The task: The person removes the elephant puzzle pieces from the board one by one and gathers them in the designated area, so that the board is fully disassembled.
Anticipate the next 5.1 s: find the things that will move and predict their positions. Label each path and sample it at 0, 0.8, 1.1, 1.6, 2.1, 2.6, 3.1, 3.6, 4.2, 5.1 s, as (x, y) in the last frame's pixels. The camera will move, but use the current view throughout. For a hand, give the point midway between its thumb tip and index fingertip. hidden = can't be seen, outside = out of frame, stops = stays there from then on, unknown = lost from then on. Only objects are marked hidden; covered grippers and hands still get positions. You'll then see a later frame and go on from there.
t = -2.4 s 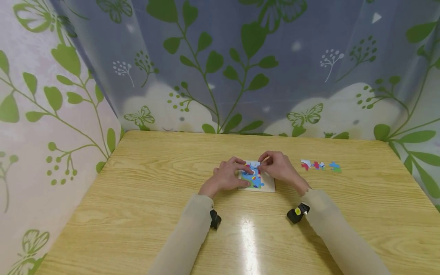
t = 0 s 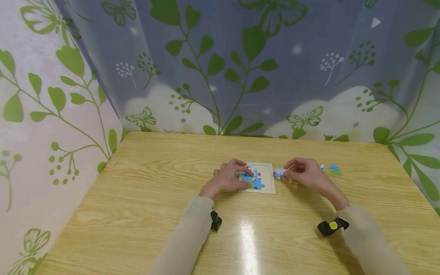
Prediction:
light blue and magenta puzzle piece: (280, 174) (297, 178) (304, 180) (307, 179) (308, 179) (307, 179) hidden hidden (310, 179) (310, 179)
right hand: (282, 170) (298, 174) (304, 175) (307, 175) (307, 175) (306, 174) (292, 172) (279, 172) (265, 173) (258, 175)

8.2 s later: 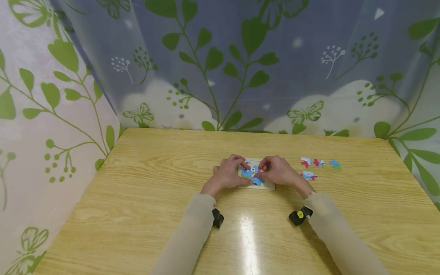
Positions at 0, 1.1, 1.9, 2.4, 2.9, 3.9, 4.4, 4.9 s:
blue puzzle piece with elephant eye: (255, 172) (255, 172) (254, 171) (256, 169) (263, 168) (293, 173) (307, 175) (321, 177)
right hand: (257, 171) (256, 171) (256, 169) (258, 168) (263, 167) (291, 170) (306, 172) (319, 173)

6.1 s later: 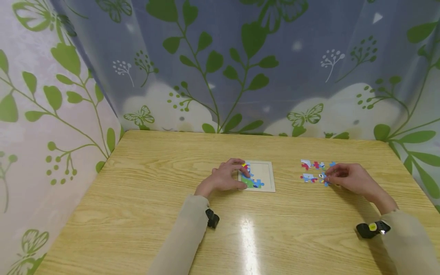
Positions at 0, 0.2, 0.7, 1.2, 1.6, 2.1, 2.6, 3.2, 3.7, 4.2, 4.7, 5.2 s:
right hand: (320, 174) (320, 173) (309, 172) (295, 173) (285, 174) (274, 176) (265, 177) (259, 180) stops

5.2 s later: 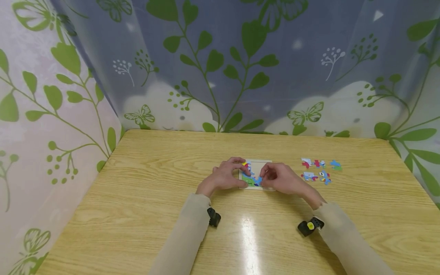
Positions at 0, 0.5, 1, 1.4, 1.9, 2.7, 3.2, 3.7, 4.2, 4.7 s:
blue and green puzzle piece: (256, 181) (259, 181) (268, 181) (279, 179) (291, 180) (311, 179) (325, 178) (337, 178) stops
right hand: (260, 179) (263, 177) (271, 177) (281, 176) (293, 175) (312, 174) (326, 174) (338, 174) stops

